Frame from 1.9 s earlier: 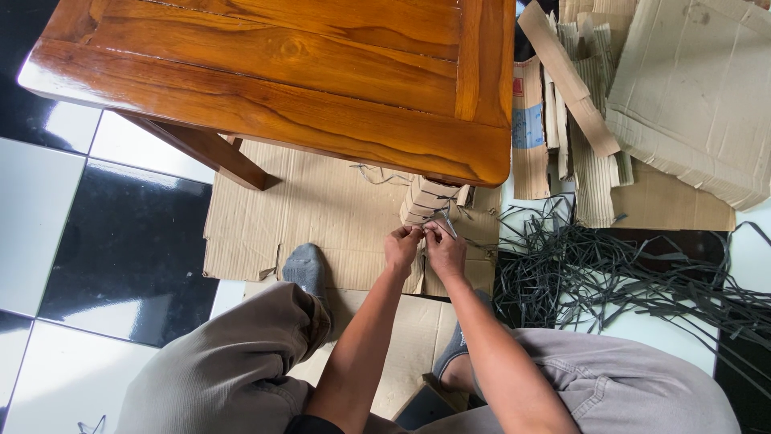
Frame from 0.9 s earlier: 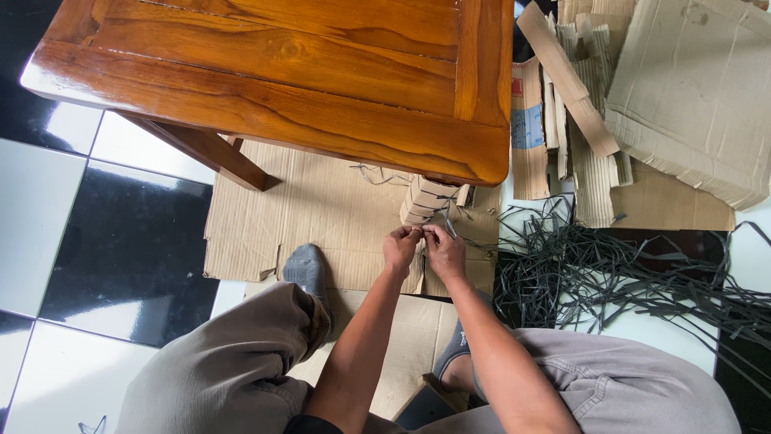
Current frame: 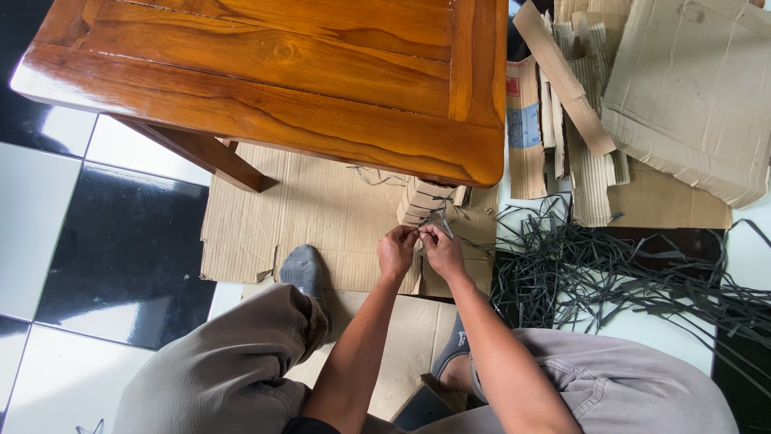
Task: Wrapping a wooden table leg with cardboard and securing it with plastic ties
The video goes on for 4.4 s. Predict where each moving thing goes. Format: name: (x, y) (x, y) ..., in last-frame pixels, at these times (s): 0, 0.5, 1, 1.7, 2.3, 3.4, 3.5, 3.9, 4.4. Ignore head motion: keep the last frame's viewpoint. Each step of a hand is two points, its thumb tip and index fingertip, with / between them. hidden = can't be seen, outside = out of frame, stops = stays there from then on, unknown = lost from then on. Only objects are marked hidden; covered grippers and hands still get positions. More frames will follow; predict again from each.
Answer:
long crinkled black plastic tie: (376, 180) (376, 180) (376, 180) (376, 180) (376, 180) (376, 180) (361, 171) (354, 177) (389, 244)
left hand: (416, 235)/(416, 232) (412, 230)/(409, 231) (415, 232)/(416, 232) (418, 228)/(420, 228) (396, 230)/(396, 231) (395, 274)/(396, 268) (397, 273)/(397, 267) (399, 265)/(397, 262) (393, 264)/(401, 271)
right hand: (421, 236)/(418, 233) (430, 232)/(432, 227) (425, 237)/(425, 234) (423, 241)/(421, 241) (436, 254)/(437, 252) (441, 224)/(450, 211) (444, 222)/(452, 206) (427, 252)/(421, 241) (394, 310)/(387, 310)

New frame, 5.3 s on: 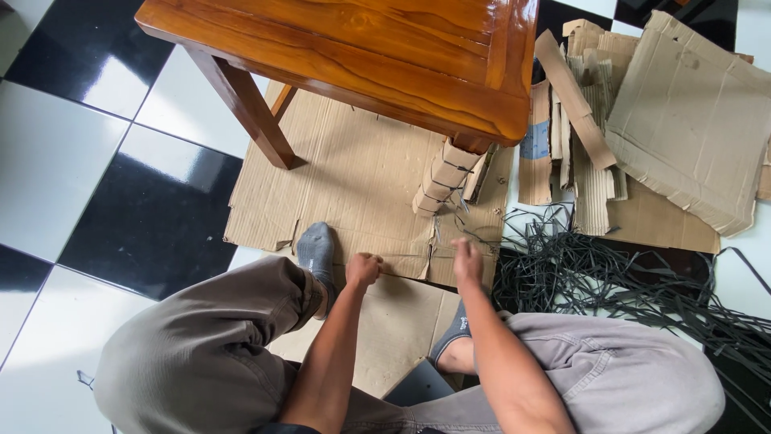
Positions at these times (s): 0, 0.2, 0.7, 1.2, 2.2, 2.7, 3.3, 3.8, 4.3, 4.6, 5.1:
varnished wooden table: (354, 34) (354, 34) (354, 34) (354, 34) (354, 34) (354, 34) (354, 34) (365, 2) (349, 9) (338, 25) (333, 18)
long crinkled black plastic tie: (410, 256) (393, 262) (346, 240) (150, 275) (128, 408) (146, 379) stops
narrow folded cardboard strip: (478, 176) (478, 176) (478, 176) (478, 176) (478, 176) (478, 176) (478, 176) (478, 176) (478, 176) (478, 176) (494, 140)
left hand: (374, 259)/(380, 263) (387, 254)/(393, 257) (332, 232)/(341, 233) (143, 302)/(147, 283) (166, 338)/(160, 348) (250, 283)/(249, 284) (240, 105)/(232, 102) (234, 83)/(205, 46) (225, 71)/(186, 44) (241, 101)/(216, 95) (247, 115)/(229, 101)
right hand: (460, 235)/(451, 240) (401, 270)/(400, 276) (377, 266)/(376, 257) (364, 260)/(364, 262) (330, 274)/(331, 272) (367, 242)/(367, 241) (489, 179)/(481, 179) (514, 94)/(515, 85) (504, 135)/(504, 113) (510, 149)/(492, 150) (448, 203)/(447, 202)

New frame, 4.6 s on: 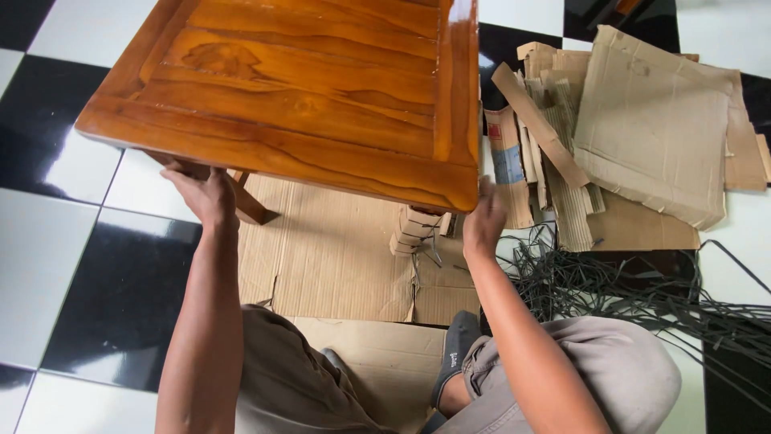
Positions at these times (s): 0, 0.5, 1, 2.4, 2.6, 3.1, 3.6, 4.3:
varnished wooden table: (301, 78) (295, 75) (295, 75) (304, 79) (294, 68) (307, 31) (292, 42) (312, 40)
large flat cardboard mat: (337, 223) (337, 223) (337, 223) (338, 220) (336, 206) (341, 188) (353, 193) (359, 186)
narrow folded cardboard strip: (447, 223) (474, 162) (478, 162) (526, 155) stops
left hand: (214, 164)/(187, 163) (220, 180)/(200, 170) (211, 175)/(189, 173) (191, 165)/(172, 150) (190, 156)/(168, 144) (211, 162)/(189, 160) (257, 212)/(222, 220) (131, 144)/(189, 132)
right hand: (488, 181)/(471, 181) (437, 227)/(436, 224) (473, 241)/(476, 229) (406, 216)/(427, 200) (408, 197)/(429, 179) (428, 122)/(456, 96) (445, 102)/(455, 88) (365, 110)/(426, 85)

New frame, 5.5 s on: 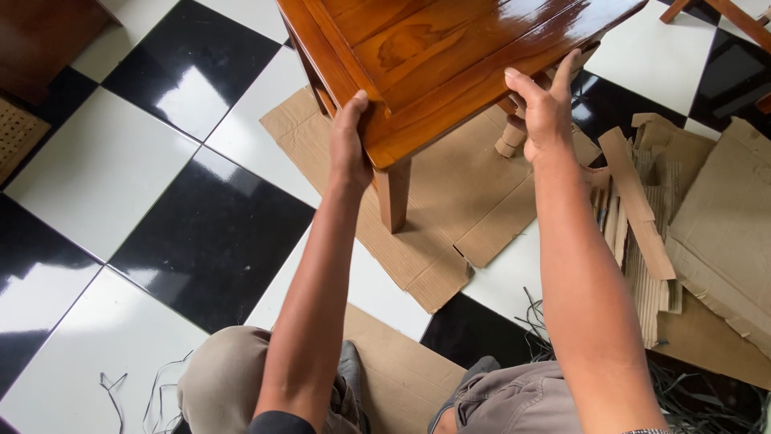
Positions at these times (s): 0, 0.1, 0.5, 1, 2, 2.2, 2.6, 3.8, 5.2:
varnished wooden table: (446, 30) (437, 34) (438, 51) (424, 72) stops
pale corrugated cardboard strip: (644, 289) (644, 289) (644, 289) (644, 289) (644, 289) (672, 272) (677, 267) (650, 239) (440, 235)
left hand: (362, 100)/(373, 98) (367, 110)/(374, 109) (396, 156)/(400, 159) (425, 219)/(413, 196) (473, 338)/(468, 328) (470, 333)/(467, 325) (466, 329)/(463, 321) (474, 327)/(473, 321) (424, 250)/(428, 241)
right hand: (512, 78)/(574, 52) (516, 82)/(578, 52) (541, 99)/(587, 65) (528, 191)/(523, 179) (602, 306)/(601, 300) (602, 300)/(606, 294) (609, 303)/(613, 292) (616, 295)/(609, 291) (446, 251)/(459, 230)

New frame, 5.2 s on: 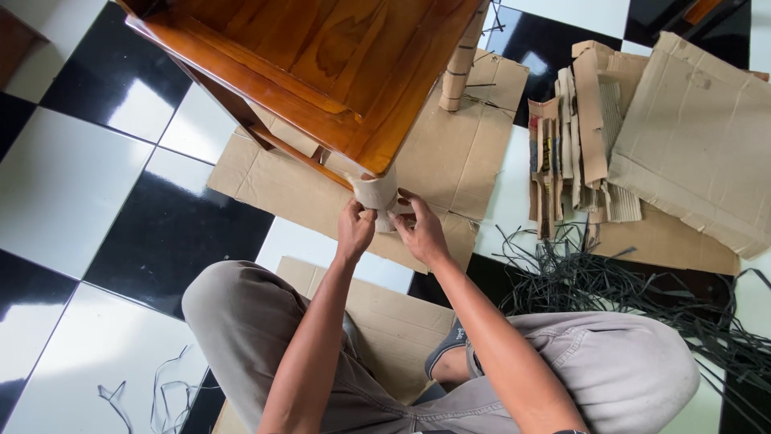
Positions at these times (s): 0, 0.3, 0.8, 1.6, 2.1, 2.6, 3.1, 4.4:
short black plastic tie: hidden hidden hidden (548, 257) (495, 218) (435, 237) (423, 177) (371, 176)
left hand: (373, 216)/(377, 207) (374, 213)/(378, 213) (372, 234)/(366, 222) (440, 277)/(444, 271) (467, 248)/(466, 246) (432, 229)/(431, 237) (385, 210)/(334, 186) (374, 197)/(358, 158)
right hand: (389, 211)/(399, 188) (389, 215)/(400, 198) (407, 226)/(420, 215) (533, 263)/(540, 256) (500, 230)/(501, 224) (443, 244)/(444, 245) (424, 189)/(426, 184) (350, 187)/(375, 154)

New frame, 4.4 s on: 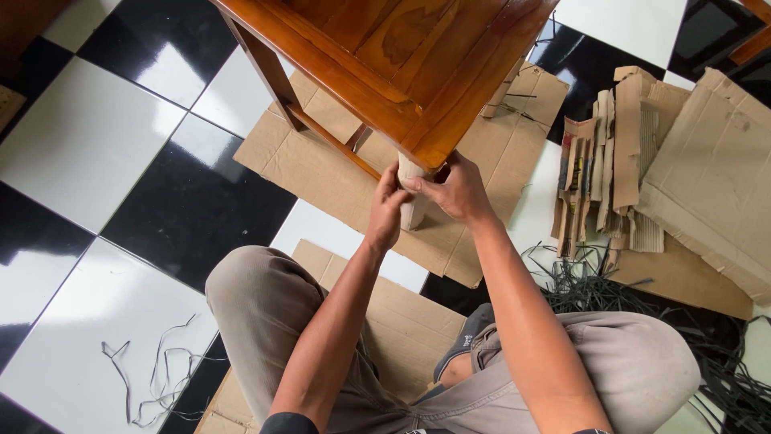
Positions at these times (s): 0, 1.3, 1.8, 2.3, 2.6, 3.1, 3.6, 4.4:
left hand: (413, 199)/(403, 159) (405, 173)/(403, 172) (411, 178)/(408, 178) (419, 182)/(416, 182) (421, 188)/(420, 187) (422, 192)/(419, 192) (421, 196)/(421, 196) (419, 200)/(417, 200)
right hand: (397, 186)/(424, 157) (403, 178)/(428, 156) (424, 176)/(450, 172) (428, 182)/(427, 179) (429, 197)/(422, 193) (420, 211)/(415, 211) (415, 181)/(416, 186) (423, 191)/(419, 191)

